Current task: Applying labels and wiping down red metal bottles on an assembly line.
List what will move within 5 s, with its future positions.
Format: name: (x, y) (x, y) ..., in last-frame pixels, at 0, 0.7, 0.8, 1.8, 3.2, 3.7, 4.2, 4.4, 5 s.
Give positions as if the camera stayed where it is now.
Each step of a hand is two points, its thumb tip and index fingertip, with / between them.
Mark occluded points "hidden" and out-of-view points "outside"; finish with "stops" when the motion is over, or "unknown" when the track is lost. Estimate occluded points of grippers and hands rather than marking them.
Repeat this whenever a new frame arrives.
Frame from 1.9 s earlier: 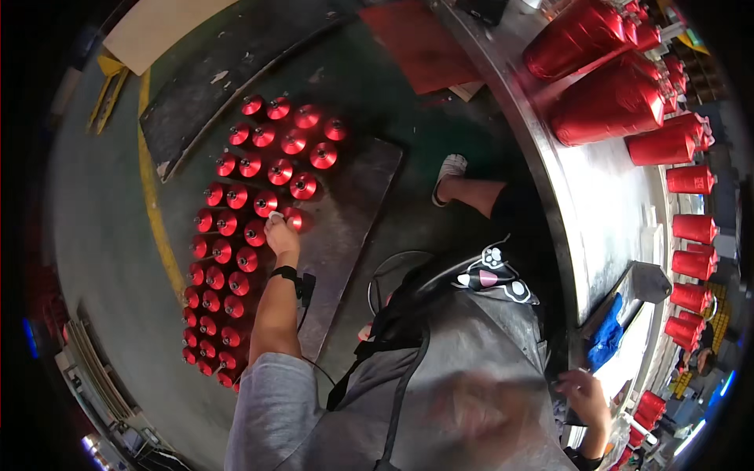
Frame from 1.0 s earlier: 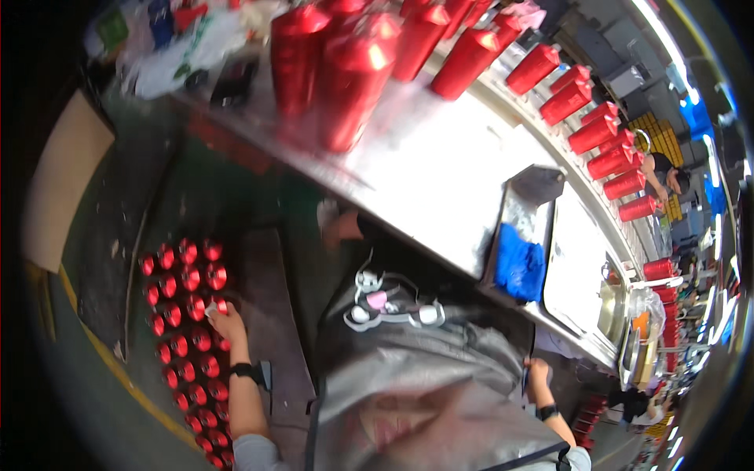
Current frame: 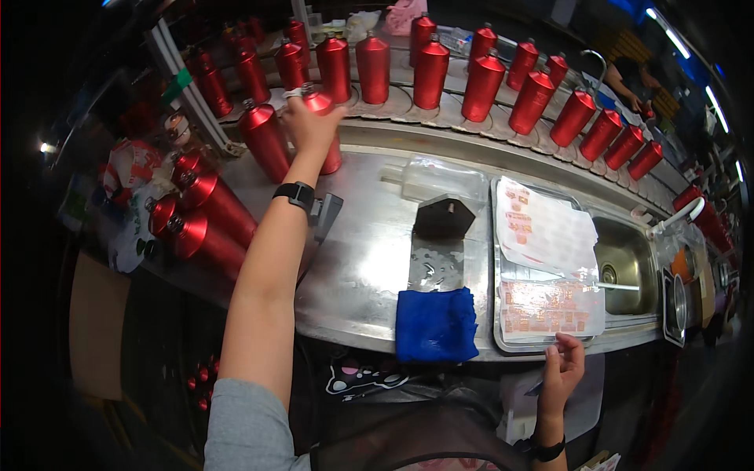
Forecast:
red metal bottle: (322, 132) (422, 308) (427, 311) (433, 288) (442, 287) (442, 289) stops
gold-printed label decal: hidden hidden hidden (519, 226) (521, 287) (452, 266) stops
dark blue squeegee card: (536, 387) hidden hidden (518, 290) (579, 288) (507, 277) hidden hidden hidden
left hand: (339, 108)/(300, 98) (421, 251)/(417, 236) (434, 259)/(423, 243) (448, 258)/(439, 247) (437, 285)/(425, 246) (446, 273)/(423, 234) (440, 277)/(418, 239) (442, 279)/(420, 239) (446, 287)/(422, 245)
right hand: (552, 348)/(559, 336) (448, 378)/(481, 310) (449, 380)/(480, 312) (520, 253)/(518, 245) (547, 288)/(553, 281) (474, 242)/(474, 232) (476, 254)/(482, 246) (462, 281)/(474, 259) (452, 245)/(469, 233)

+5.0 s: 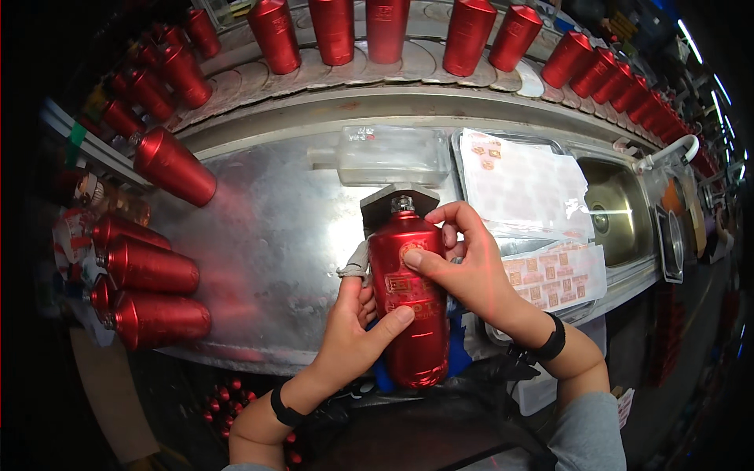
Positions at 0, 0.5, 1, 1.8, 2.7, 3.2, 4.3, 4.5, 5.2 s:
left hand: (409, 310)/(374, 247) (410, 310)/(375, 247) (408, 308)/(374, 249) (411, 312)/(379, 259) (397, 275)/(377, 234) (393, 268)/(384, 237) (405, 244)/(387, 213) (395, 243)/(384, 212) (392, 243)/(384, 214)
right hand: (408, 255)/(431, 224) (409, 255)/(430, 223) (408, 253)/(429, 224) (405, 261)/(431, 225) (407, 256)/(427, 225) (413, 239)/(428, 223) (418, 241)/(427, 225) (414, 236)/(426, 225) (406, 243)/(428, 224)

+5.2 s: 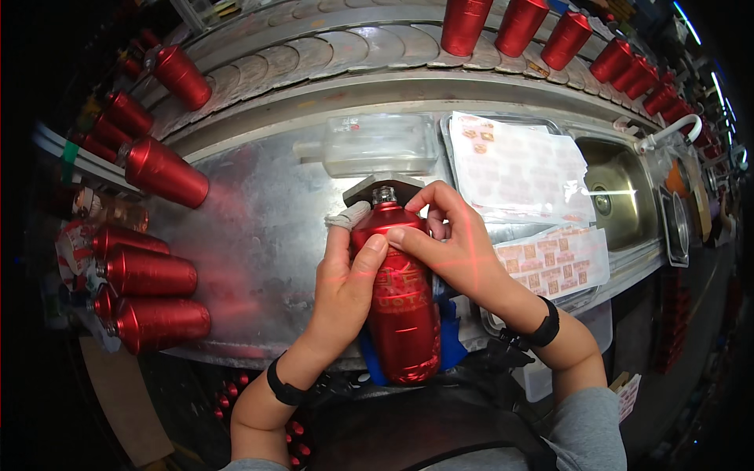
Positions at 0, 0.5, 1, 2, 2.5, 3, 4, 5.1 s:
left hand: (376, 237)/(369, 207) (405, 268)/(365, 208) (416, 272)/(359, 210) (403, 264)/(361, 210) (387, 234)/(376, 207) (376, 257)/(358, 217) (391, 302)/(362, 241) (373, 287)/(359, 240)
right hand: (390, 237)/(415, 214) (423, 229)/(419, 215) (429, 243)/(420, 231) (401, 218)/(413, 214) (399, 239)/(414, 217) (415, 264)/(420, 211) (422, 294)/(429, 214) (425, 285)/(430, 214)

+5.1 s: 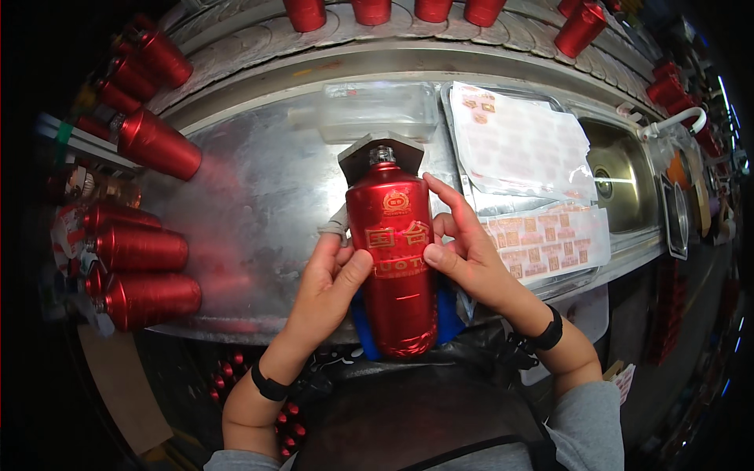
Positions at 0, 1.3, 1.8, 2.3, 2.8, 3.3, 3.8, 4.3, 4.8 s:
left hand: (367, 253)/(354, 205) (400, 264)/(360, 205) (393, 234)/(349, 184) (363, 225)/(350, 188) (375, 233)/(352, 189) (386, 207)/(357, 164) (364, 184)/(370, 171) (382, 187)/(378, 169) (376, 195)/(357, 172)
right hand: (423, 252)/(429, 179) (409, 262)/(431, 179) (410, 236)/(422, 182) (415, 224)/(422, 181) (395, 232)/(426, 182) (410, 205)/(417, 177) (401, 196)/(412, 181) (404, 190)/(411, 184) (415, 196)/(411, 182)

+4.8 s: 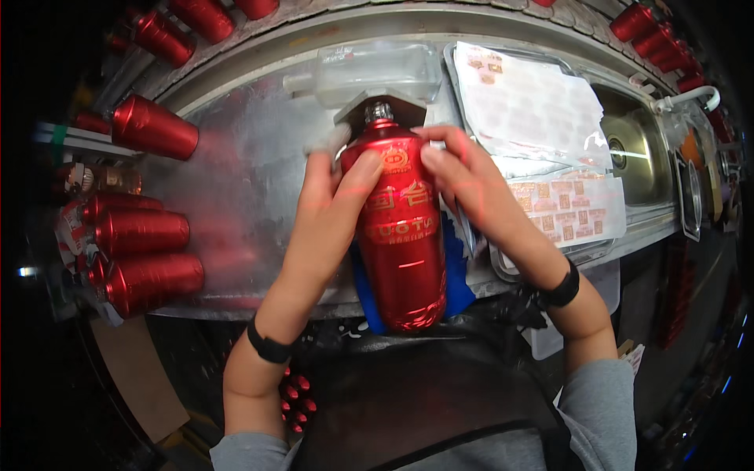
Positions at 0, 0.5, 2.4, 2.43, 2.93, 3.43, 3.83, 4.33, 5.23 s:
red metal bottle: (396, 224) (399, 228) (397, 226) (397, 226) (403, 226) (397, 200) (398, 221) (392, 226) (402, 223)
gold-printed label decal: (397, 197) (399, 198) (400, 200) (401, 199) (410, 199) (406, 193) (401, 196) (382, 202) (388, 201)
dark blue squeegee card: (464, 230) hidden (444, 184) (428, 185) (440, 162) (428, 212) (418, 247) (472, 209) (450, 239)
left hand: (378, 157)/(359, 135) (390, 232)/(356, 168) (377, 228)/(357, 170) (373, 229)/(352, 171) (382, 226)/(362, 170) (337, 215)/(352, 183) (383, 237)/(361, 181) (377, 242)/(353, 181) (394, 238)/(340, 158)
right hand: (422, 157)/(419, 144) (429, 218)/(427, 174) (443, 181)/(452, 147) (426, 183)/(431, 145) (433, 163)/(431, 131) (378, 307)/(350, 293) (445, 276)/(428, 270) (467, 188)/(478, 182) (412, 191)/(440, 187)

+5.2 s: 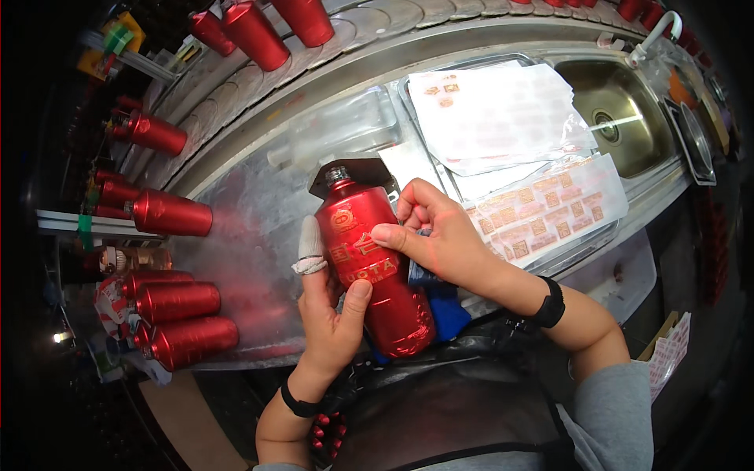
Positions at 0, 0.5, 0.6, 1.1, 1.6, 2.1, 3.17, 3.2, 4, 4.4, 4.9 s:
dark blue squeegee card: (422, 268) (430, 275) (428, 271) (434, 265) (420, 271) (417, 270) (427, 274) (427, 274) (435, 269) (424, 248) (423, 261)
left hand: (366, 279)/(311, 222) (360, 281)/(305, 223) (359, 282)/(303, 223) (362, 282)/(318, 226) (368, 283)/(322, 226) (366, 284)/(325, 227) (368, 297)/(341, 244) (373, 303)/(352, 252) (396, 286)/(384, 254) (373, 307)/(365, 269) (363, 279)/(350, 237)
right hand: (375, 235)/(404, 224) (387, 227)/(405, 229) (387, 234)/(403, 228) (384, 233)/(403, 231) (381, 245)/(392, 241) (381, 240)/(392, 240) (375, 238)/(401, 216) (376, 239)/(401, 216) (407, 233)/(401, 217) (423, 225)/(419, 206) (409, 252)/(413, 220)

